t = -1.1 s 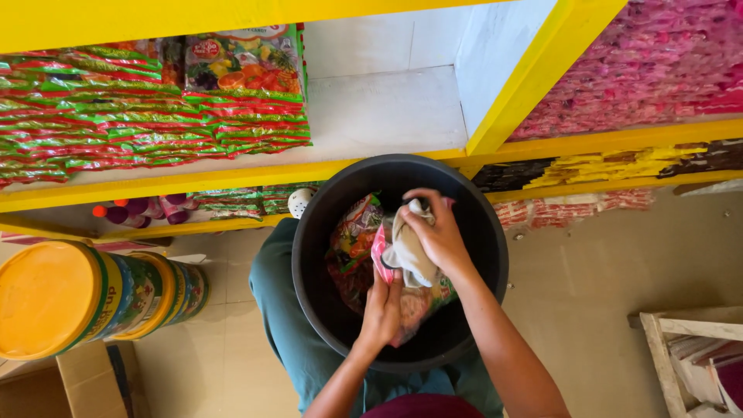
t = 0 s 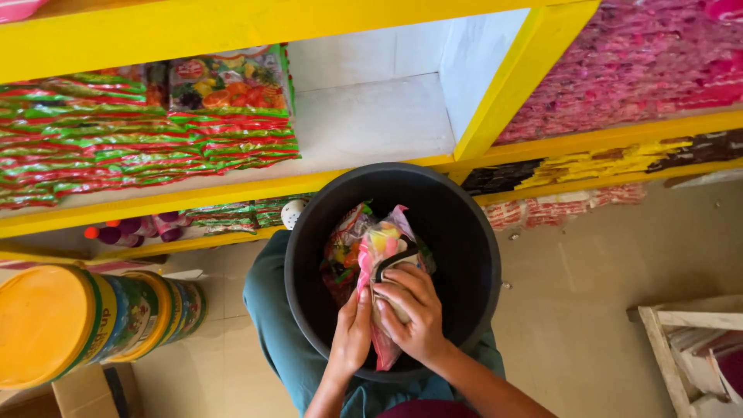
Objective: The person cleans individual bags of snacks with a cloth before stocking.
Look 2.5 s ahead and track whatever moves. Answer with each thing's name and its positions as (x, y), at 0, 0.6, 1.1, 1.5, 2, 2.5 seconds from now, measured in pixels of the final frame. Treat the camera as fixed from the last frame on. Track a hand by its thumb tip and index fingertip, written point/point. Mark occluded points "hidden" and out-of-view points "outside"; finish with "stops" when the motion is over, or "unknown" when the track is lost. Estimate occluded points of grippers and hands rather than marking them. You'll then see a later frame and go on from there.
pink-edged snack bag: (381, 284) (385, 296) (392, 300) (406, 280) (390, 285) (399, 290)
off-white cleaning cloth: (398, 276) (413, 258) (397, 317) (408, 312) (421, 288) (453, 274)
left hand: (362, 290)/(378, 279) (367, 295)/(376, 281) (394, 341)/(388, 295) (390, 331)/(400, 308) (351, 332)/(342, 293) (337, 309)/(337, 302)
right hand: (381, 299)/(379, 285) (406, 278)/(416, 250) (409, 341)/(390, 305) (413, 315)/(408, 294) (430, 294)/(426, 271) (445, 282)/(455, 251)

